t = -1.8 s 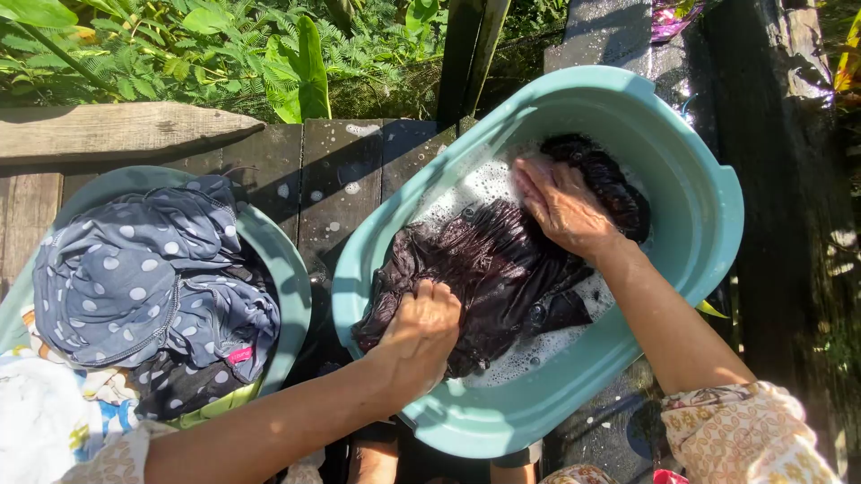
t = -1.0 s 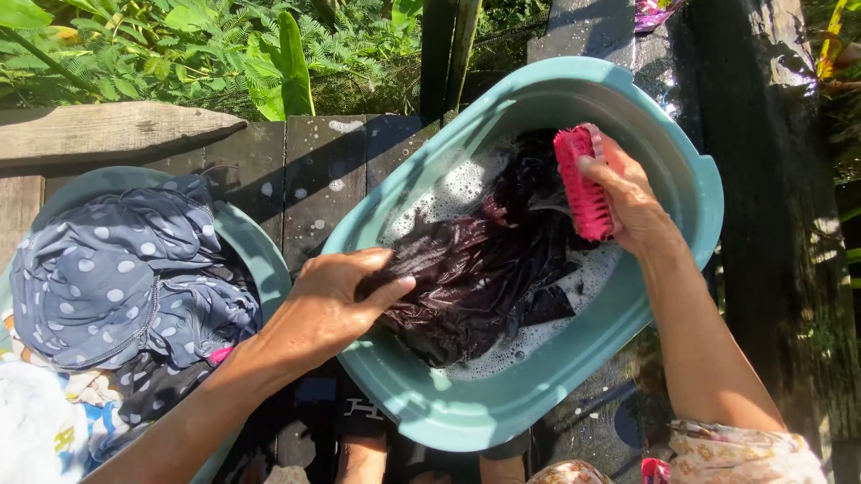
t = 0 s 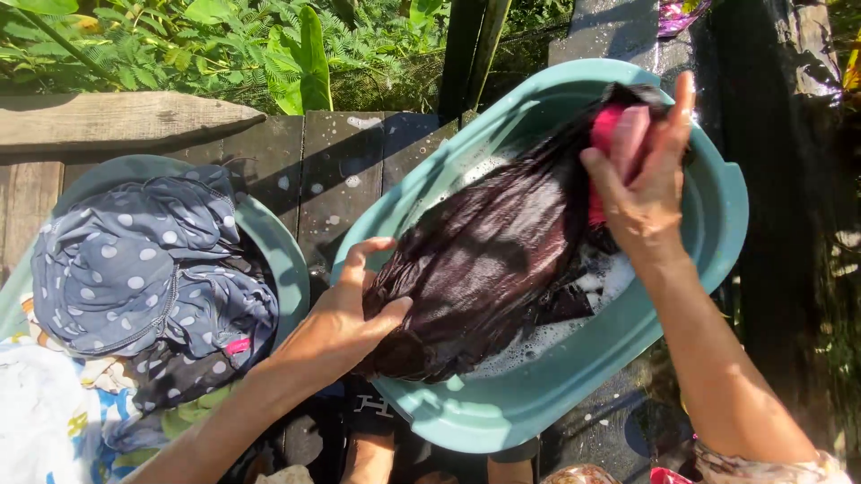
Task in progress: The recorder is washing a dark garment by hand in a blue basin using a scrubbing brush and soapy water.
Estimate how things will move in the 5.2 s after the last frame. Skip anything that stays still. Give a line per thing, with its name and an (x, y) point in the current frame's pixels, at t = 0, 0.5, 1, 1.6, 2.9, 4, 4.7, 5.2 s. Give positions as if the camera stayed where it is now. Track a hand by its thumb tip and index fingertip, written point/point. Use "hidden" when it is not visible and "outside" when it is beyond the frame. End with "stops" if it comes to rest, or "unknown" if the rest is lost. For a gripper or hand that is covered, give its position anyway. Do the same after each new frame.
dark maroon garment: (491, 255) (466, 260) (483, 253) (482, 268) (532, 235) (473, 277) (488, 257) (486, 256)
pink scrubbing brush: (619, 155) (532, 201) (566, 166) (545, 181) (453, 231) (499, 220) (567, 176) (559, 160)
left hand: (404, 310)/(398, 250) (394, 328)/(358, 237) (404, 317)/(408, 291) (400, 315)/(393, 287) (390, 312)/(384, 285) (380, 319)/(379, 289) (381, 311)/(377, 290) (384, 319)/(388, 286)
right hand: (592, 155)/(692, 92) (521, 182)/(542, 140) (549, 188)/(545, 151) (525, 195)/(521, 157) (453, 257)/(428, 235) (494, 242)/(466, 216) (555, 201)/(544, 176) (537, 188)/(529, 172)

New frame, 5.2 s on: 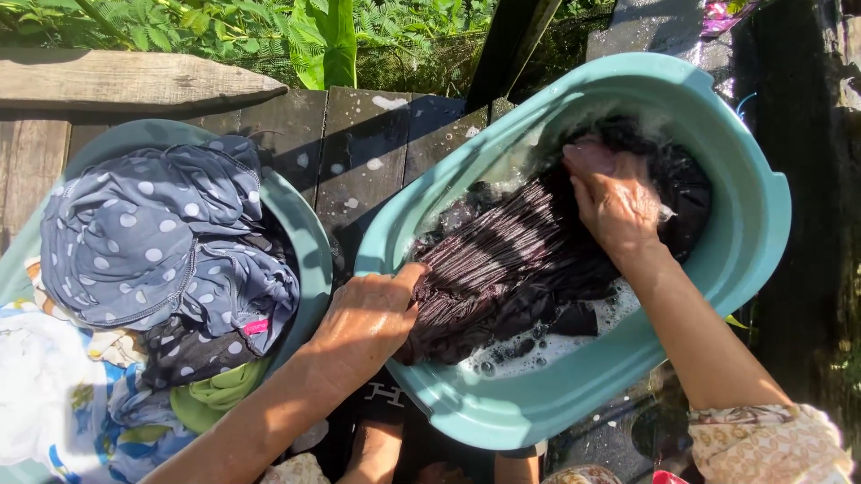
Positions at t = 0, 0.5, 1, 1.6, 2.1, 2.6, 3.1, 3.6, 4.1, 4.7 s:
dark maroon garment: (525, 255) (524, 265) (531, 248) (521, 265) (532, 267) (426, 273) (516, 258) (537, 243) (523, 259) (559, 230)
pink scrubbing brush: (592, 164) (599, 175) (655, 186) (644, 203) (623, 260) (585, 279) (642, 191) (620, 225) (590, 171) (489, 234)
left hand: (411, 313)/(417, 280) (413, 321)/(426, 294) (458, 233)/(469, 178) (469, 296)/(482, 308) (469, 338)/(482, 327) (427, 325)/(462, 298) (395, 331)/(415, 326) (494, 362)/(496, 280) (467, 400)/(458, 394) (399, 378)/(400, 352)
right hand: (566, 192)/(560, 175) (583, 199)/(582, 177) (675, 162)/(653, 150) (669, 177)/(635, 172) (653, 242)/(625, 234) (620, 260)/(571, 250) (631, 212)/(651, 168) (605, 238)/(636, 202) (586, 189)/(584, 141) (496, 261)/(465, 235)

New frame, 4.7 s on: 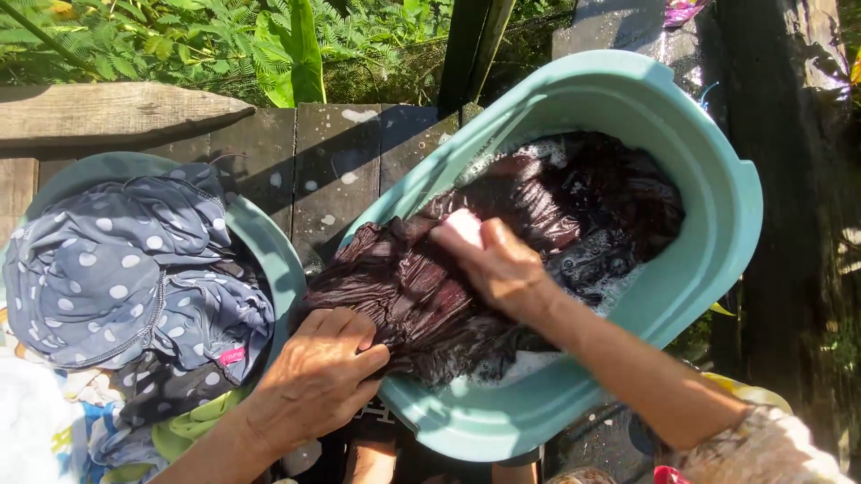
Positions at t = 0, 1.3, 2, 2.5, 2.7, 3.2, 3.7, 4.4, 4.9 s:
dark maroon garment: (525, 222) (481, 247) (504, 236) (501, 235) (483, 251) (483, 249) (481, 246) (491, 250) (491, 244)
pink scrubbing brush: (461, 231) (564, 171) (430, 248) (427, 269) (571, 169) (566, 171) (556, 178) (563, 169) (566, 175)
left hand: (376, 387)/(375, 360) (395, 371)/(383, 346) (390, 372)/(382, 346) (387, 369)/(379, 343) (387, 369)/(376, 345) (387, 364)/(377, 345) (386, 367)/(380, 347) (391, 376)/(400, 337) (391, 372)/(399, 338)
right hand: (472, 257)/(435, 235) (548, 191)/(546, 158) (438, 278)/(424, 243) (450, 280)/(431, 246) (564, 195)/(546, 160) (562, 193)/(539, 164) (551, 203)/(534, 170) (545, 193)/(544, 151) (555, 194)/(556, 156)

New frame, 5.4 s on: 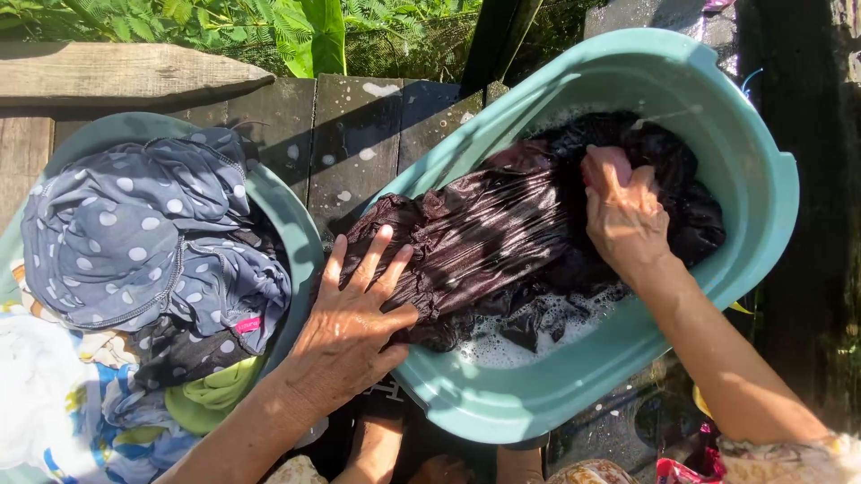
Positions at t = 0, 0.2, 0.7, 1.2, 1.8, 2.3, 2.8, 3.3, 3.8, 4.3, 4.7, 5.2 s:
dark maroon garment: (518, 229) (537, 219) (501, 233) (515, 219) (518, 227) (492, 255) (516, 226) (501, 235) (545, 233) (517, 229) (487, 225) (518, 237)
pink scrubbing brush: (607, 168) (453, 254) (597, 226) (563, 188) (595, 208) (776, 132) (568, 200) (592, 186) (779, 165) (614, 211) (719, 193) (601, 167)
left hand: (402, 352)/(408, 322) (398, 357)/(403, 326) (489, 363)/(473, 324) (466, 291)/(480, 210) (444, 292)/(453, 280) (336, 222)/(370, 189) (493, 281)/(473, 201) (438, 230)/(441, 235) (472, 252)/(488, 196) (457, 215)/(457, 182) (371, 209)/(384, 215) (439, 268)/(432, 219)
right hand: (586, 197)/(588, 153) (468, 273)/(448, 234) (581, 244)/(606, 208) (554, 202)/(577, 169) (583, 230)/(614, 201) (754, 112)/(741, 112) (555, 227)/(585, 205) (570, 194)/(597, 178) (821, 143)/(758, 127) (603, 192)/(598, 172) (726, 185)/(725, 145) (580, 180)/(618, 130)

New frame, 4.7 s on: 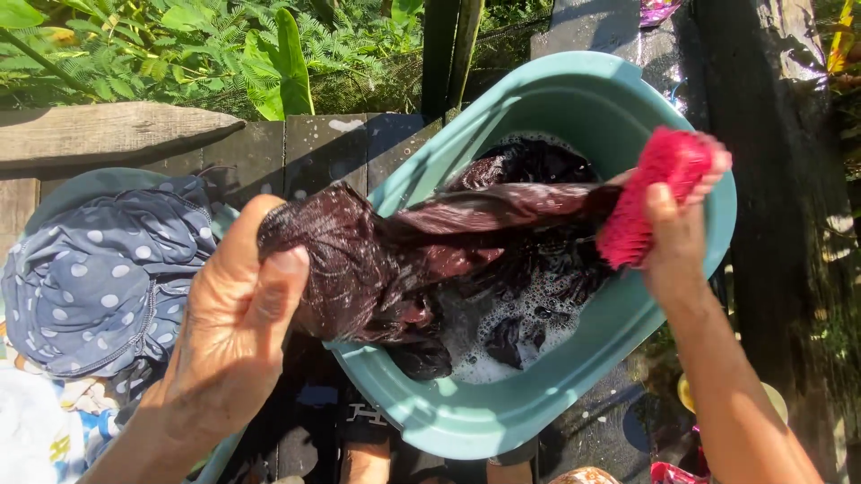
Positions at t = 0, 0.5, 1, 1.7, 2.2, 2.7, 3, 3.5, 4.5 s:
dark maroon garment: (430, 249) (473, 255) (511, 237) (465, 253) (460, 261) (456, 267) (468, 265) (467, 255) (481, 259)
pink scrubbing brush: (659, 196) (553, 180) (408, 243) (483, 192) (486, 191) (467, 214) (504, 188) (515, 191) (546, 175)
left hand: (294, 251)/(315, 253) (399, 292)/(389, 246) (381, 288)/(365, 260) (372, 292)/(365, 275) (373, 292)/(366, 272) (364, 291)/(365, 274) (366, 284)/(366, 270) (367, 283)/(367, 267) (365, 292)/(370, 265)
right hand: (660, 189)/(660, 149) (534, 194)/(565, 144) (404, 268)/(388, 230) (487, 215)/(459, 190) (488, 218)/(485, 206) (464, 231)/(458, 219) (491, 208)/(482, 181) (505, 214)/(497, 189) (536, 195)/(536, 174)

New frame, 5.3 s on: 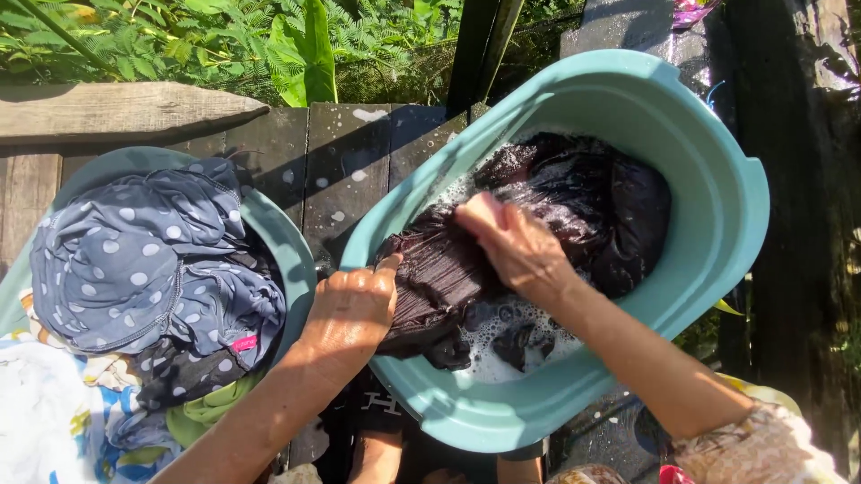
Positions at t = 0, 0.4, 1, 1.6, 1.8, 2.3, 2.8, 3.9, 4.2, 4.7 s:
dark maroon garment: (478, 269) (538, 235) (524, 255) (516, 244) (503, 242) (518, 243) (514, 245) (519, 244) (506, 246) (538, 232)
pink scrubbing brush: (482, 215) (435, 236) (612, 222) (574, 213) (547, 187) (610, 205) (607, 229) (736, 154) (566, 177) (446, 233)
left hand: (385, 290)/(391, 258) (392, 287)/(398, 261) (460, 309)/(470, 297) (466, 266)/(469, 205) (462, 251)/(462, 202) (445, 295)/(463, 259) (491, 304)/(494, 265) (428, 319)/(411, 283) (411, 305)/(358, 220) (419, 327)/(382, 259)
right hand: (485, 241)/(464, 214) (435, 270)/(420, 232) (604, 203)/(634, 173) (560, 228)/(601, 192) (544, 200)/(579, 170) (594, 203)/(599, 207) (612, 206)/(588, 216) (713, 137)/(731, 135) (551, 197)/(589, 150) (444, 262)/(449, 210)

